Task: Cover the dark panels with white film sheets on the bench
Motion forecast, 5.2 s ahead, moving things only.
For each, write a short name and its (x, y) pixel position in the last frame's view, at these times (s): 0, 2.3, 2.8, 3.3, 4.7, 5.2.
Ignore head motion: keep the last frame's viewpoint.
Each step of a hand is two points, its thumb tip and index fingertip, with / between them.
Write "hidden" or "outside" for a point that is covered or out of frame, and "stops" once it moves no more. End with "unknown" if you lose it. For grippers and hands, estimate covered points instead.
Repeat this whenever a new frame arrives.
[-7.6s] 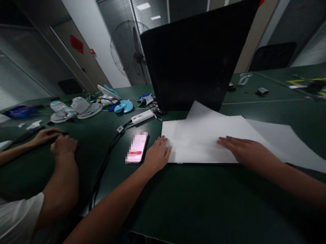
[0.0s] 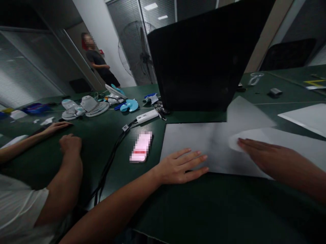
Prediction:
translucent white film sheet: (270, 136) (218, 146) (218, 146) (218, 146) hidden hidden
translucent white film sheet: (308, 118) (308, 118) (324, 124) (249, 145) (219, 147) (219, 147)
glossy white film sheet: hidden hidden hidden (315, 119) (315, 119) (275, 127)
left hand: (196, 174)/(206, 170) (193, 173)/(194, 169) (194, 173)/(195, 169) (194, 173)/(200, 170) (193, 174)/(193, 170) (193, 174)/(194, 170)

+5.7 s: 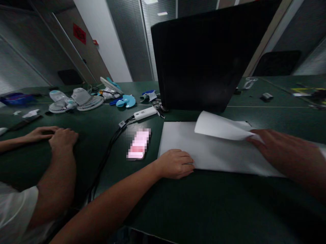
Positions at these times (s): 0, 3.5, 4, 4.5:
dark flat display panel: hidden (325, 196) (312, 180) (229, 159)
glossy white film sheet: (239, 132) outside outside outside
left hand: (192, 172)/(192, 168) (266, 148)/(274, 148) (258, 152)/(273, 149) (194, 175)/(199, 159)

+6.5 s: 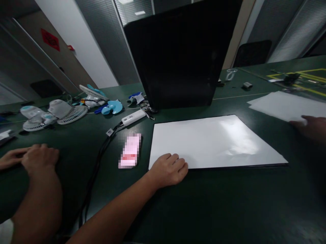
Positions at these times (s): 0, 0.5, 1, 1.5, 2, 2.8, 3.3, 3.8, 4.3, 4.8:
translucent white film sheet: hidden hidden (285, 108) (285, 108) (285, 108) (285, 108) (278, 109) (273, 110) (224, 139) (216, 139)
translucent white film sheet: hidden (287, 109) (227, 133) (217, 142) (209, 142) (206, 140) (210, 141) (210, 141) hidden hidden

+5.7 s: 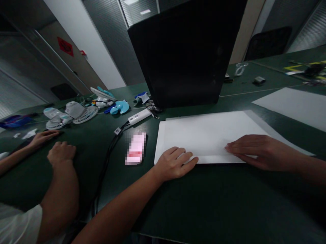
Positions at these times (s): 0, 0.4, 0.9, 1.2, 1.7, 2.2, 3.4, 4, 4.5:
translucent white film sheet: (298, 106) (298, 106) (268, 111) (254, 113) (237, 117) (228, 135) (214, 137) stops
translucent white film sheet: (224, 137) (214, 138) (215, 139) (215, 139) (215, 139) hidden hidden hidden hidden
left hand: (191, 162)/(196, 160) (191, 163)/(190, 161) (190, 163)/(187, 163) (191, 164)/(187, 163) (190, 164)/(186, 163) (191, 162)/(187, 164) (191, 163)/(188, 165) (191, 162)/(186, 167) (189, 160)/(186, 161)

